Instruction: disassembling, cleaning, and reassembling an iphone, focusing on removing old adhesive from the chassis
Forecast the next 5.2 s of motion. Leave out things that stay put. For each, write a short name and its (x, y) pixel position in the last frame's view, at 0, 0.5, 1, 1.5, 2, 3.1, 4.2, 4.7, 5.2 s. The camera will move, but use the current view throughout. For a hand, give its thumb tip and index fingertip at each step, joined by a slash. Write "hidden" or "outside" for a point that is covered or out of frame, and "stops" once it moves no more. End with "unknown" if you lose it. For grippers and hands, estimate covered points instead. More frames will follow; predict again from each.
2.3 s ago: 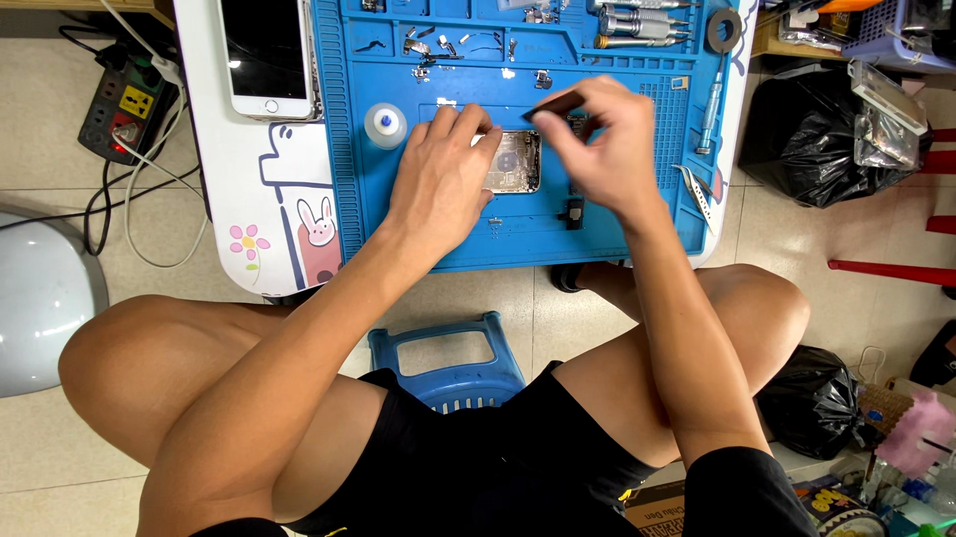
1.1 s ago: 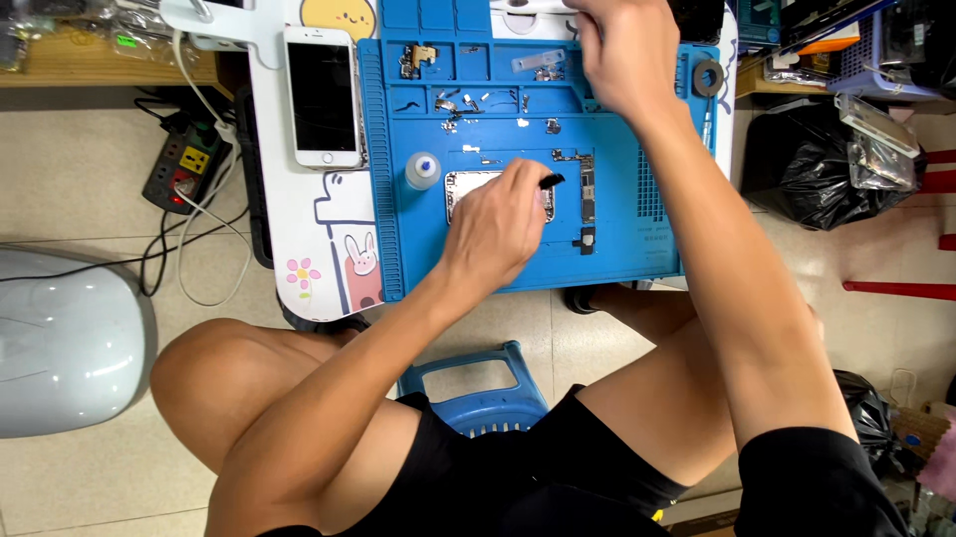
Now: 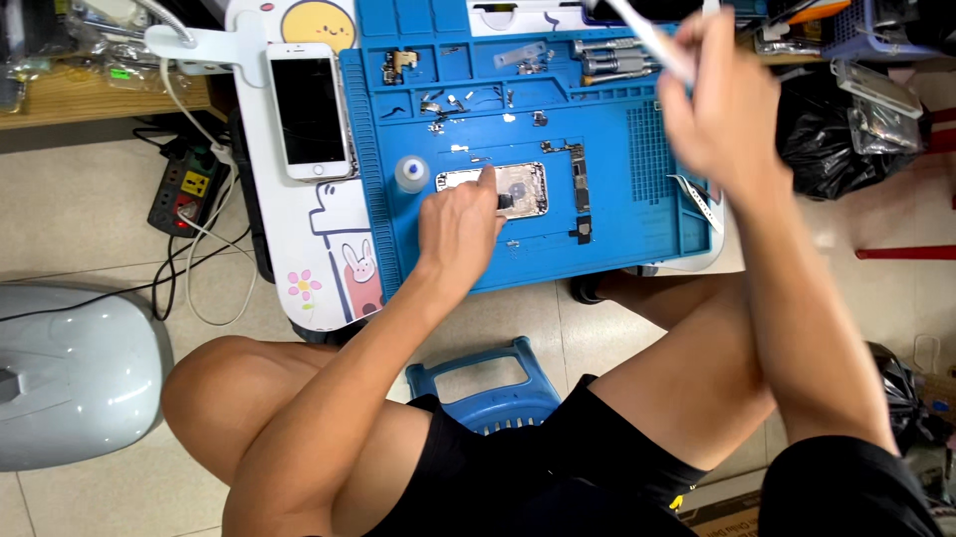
white toothbrush: (660, 43) (585, 193) (559, 207) (564, 206) (587, 182) (563, 168) (568, 184) (587, 169) (591, 167)
right hand: (660, 78)/(680, 49) (601, 206)/(597, 195) (571, 229)/(571, 214) (573, 227)/(571, 213) (605, 189)/(599, 181) (583, 171)/(577, 164) (586, 182)/(578, 178) (606, 173)/(597, 167) (609, 174)/(600, 166)

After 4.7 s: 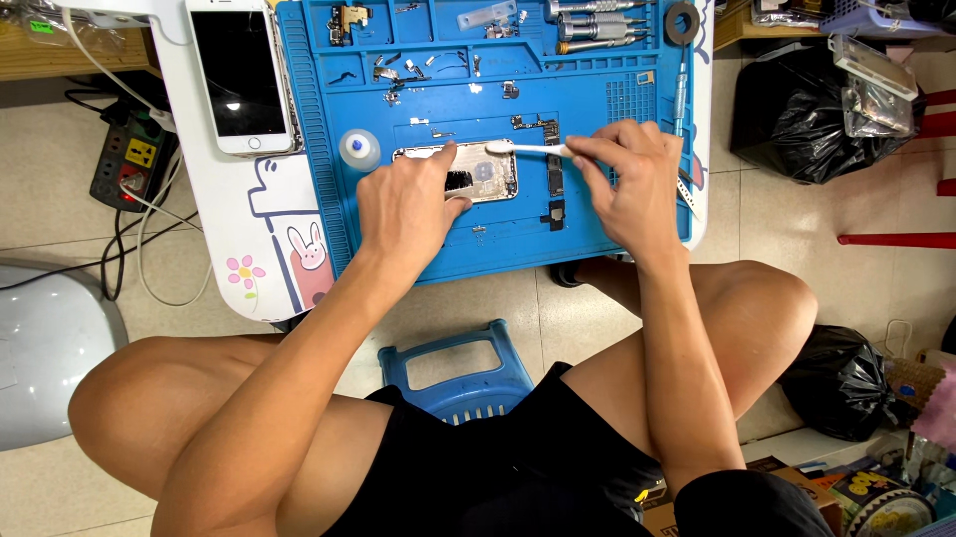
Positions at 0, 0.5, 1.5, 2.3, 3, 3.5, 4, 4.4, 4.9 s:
small black brush: (456, 180) (457, 179) (457, 179) (485, 216) (349, 143) (412, 152) (424, 125) (426, 108) (434, 113)
white toothbrush: (556, 149) (559, 148) (569, 149) outside outside outside hidden hidden hidden
clear squeeze bottle with blue nozzle: (358, 149) (358, 149) (358, 149) (358, 149) (358, 158) (507, 165) (584, 147) (568, 160) (564, 163)
left hand: (456, 206)/(448, 146) (457, 206)/(449, 146) (457, 205)/(448, 144) (488, 177)/(488, 190) (385, 144)/(358, 115) (496, 163)/(495, 132) (450, 148)/(427, 85) (433, 120)/(439, 93) (427, 127)/(441, 96)
right hand: (576, 154)/(567, 146) (579, 155)/(570, 146) (593, 152)/(584, 142) outside (520, 52)/(510, 23) (513, 195)/(499, 144) (586, 156)/(581, 137) (567, 174)/(569, 152) (559, 174)/(565, 156)

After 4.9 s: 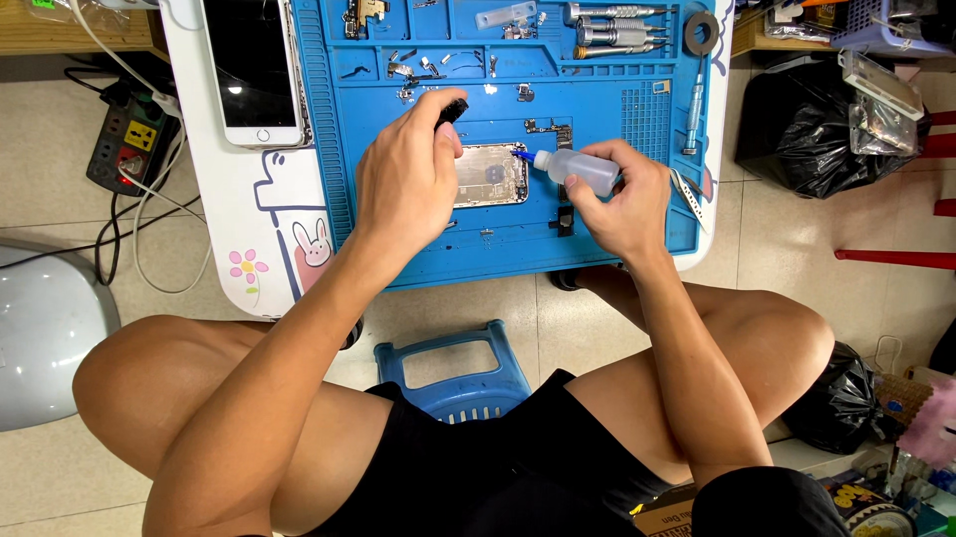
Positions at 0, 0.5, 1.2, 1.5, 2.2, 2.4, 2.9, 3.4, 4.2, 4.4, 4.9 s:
small black brush: (450, 113) (453, 119) (451, 119) (456, 120) (480, 137) (487, 152) (536, 171) (584, 186) (577, 154) stops
clear squeeze bottle with blue nozzle: (577, 170) (575, 166) (598, 154) (601, 154) (648, 115) (627, 104) stops
silver iPhone chassis: (471, 176) (471, 176) (471, 176) (471, 176) (471, 176) (471, 176) (471, 176) (480, 175) (489, 169) stops
left hand: (442, 128)/(458, 96) (444, 131)/(459, 99) (444, 133)/(458, 101) (452, 133)/(457, 112) (484, 147)/(487, 135) (488, 148)/(484, 137) (524, 172)/(516, 158) (497, 209)/(495, 147) (496, 207)/(492, 141) (496, 201)/(499, 133) (495, 203)/(498, 135)
right hand: (571, 181)/(579, 163) (569, 178)/(577, 161) (593, 166)/(592, 152) (600, 171)/(596, 148) (624, 134)/(660, 97) (611, 121)/(641, 85) (612, 155)/(621, 140) (548, 161)/(538, 151) (558, 149)/(560, 126) (568, 145)/(572, 119) (562, 151)/(557, 133)

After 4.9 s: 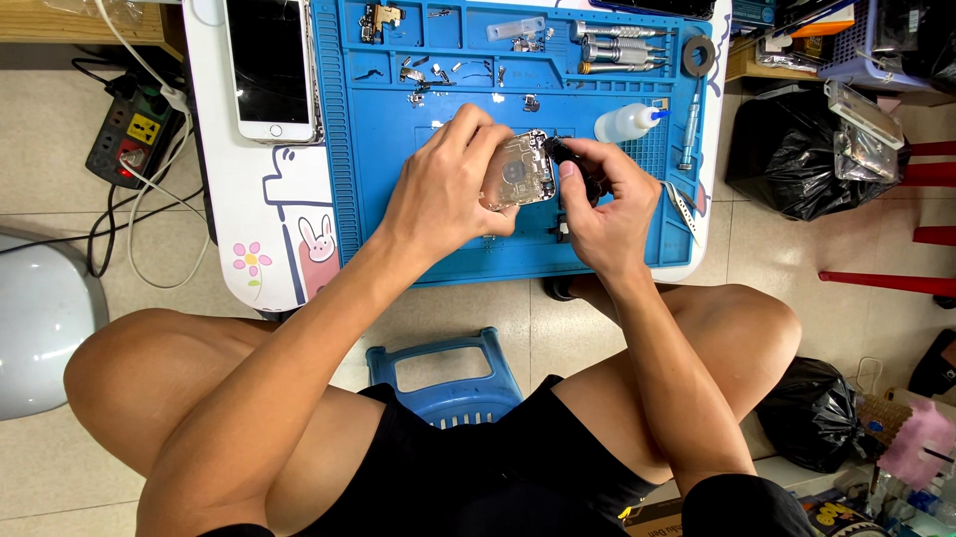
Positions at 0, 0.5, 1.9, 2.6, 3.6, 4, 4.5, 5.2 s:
small black brush: (578, 164) (549, 177) (544, 174) (531, 160) (519, 154) stops
left hand: (501, 206)/(506, 140) (481, 216)/(485, 160) (489, 205)/(494, 164) (493, 210)/(489, 168) (491, 207)/(488, 176) stops
right hand: (567, 158)/(564, 140) (540, 170)/(531, 151) (536, 165)/(535, 158) (528, 164)/(530, 157) (520, 164)/(528, 176) stops

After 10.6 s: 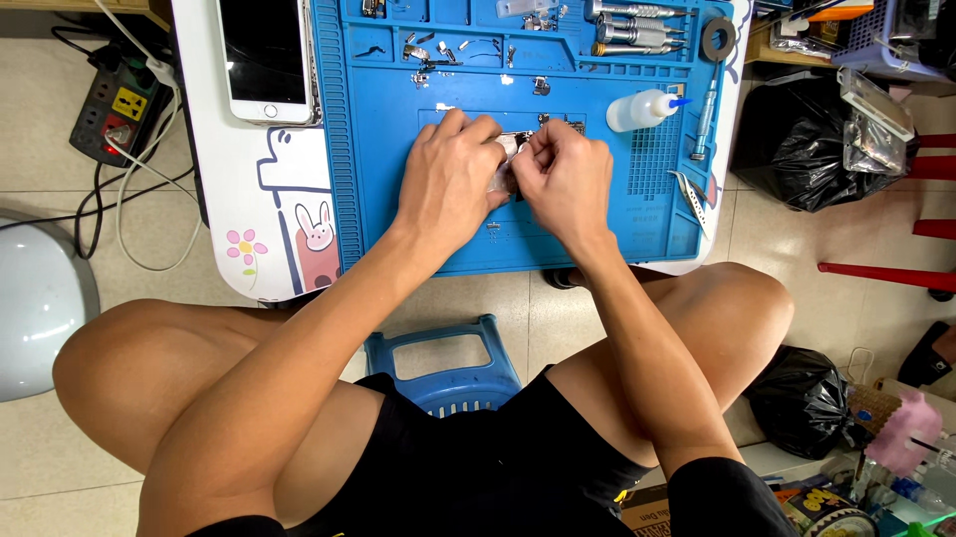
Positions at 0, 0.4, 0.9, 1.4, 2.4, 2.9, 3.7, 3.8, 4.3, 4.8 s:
small black brush: (523, 140) (521, 142) (522, 141) (513, 143) (521, 140) (530, 140) (526, 140) (555, 148) (558, 143) (546, 139)
right hand: (528, 152)/(533, 164) (527, 151)/(529, 165) (527, 152)/(530, 165) (522, 154)/(525, 166) (527, 151)/(530, 164) (535, 150)/(538, 163) (533, 151)/(535, 160) (543, 139)/(544, 147) (547, 129)/(542, 130) (538, 130)/(538, 129)

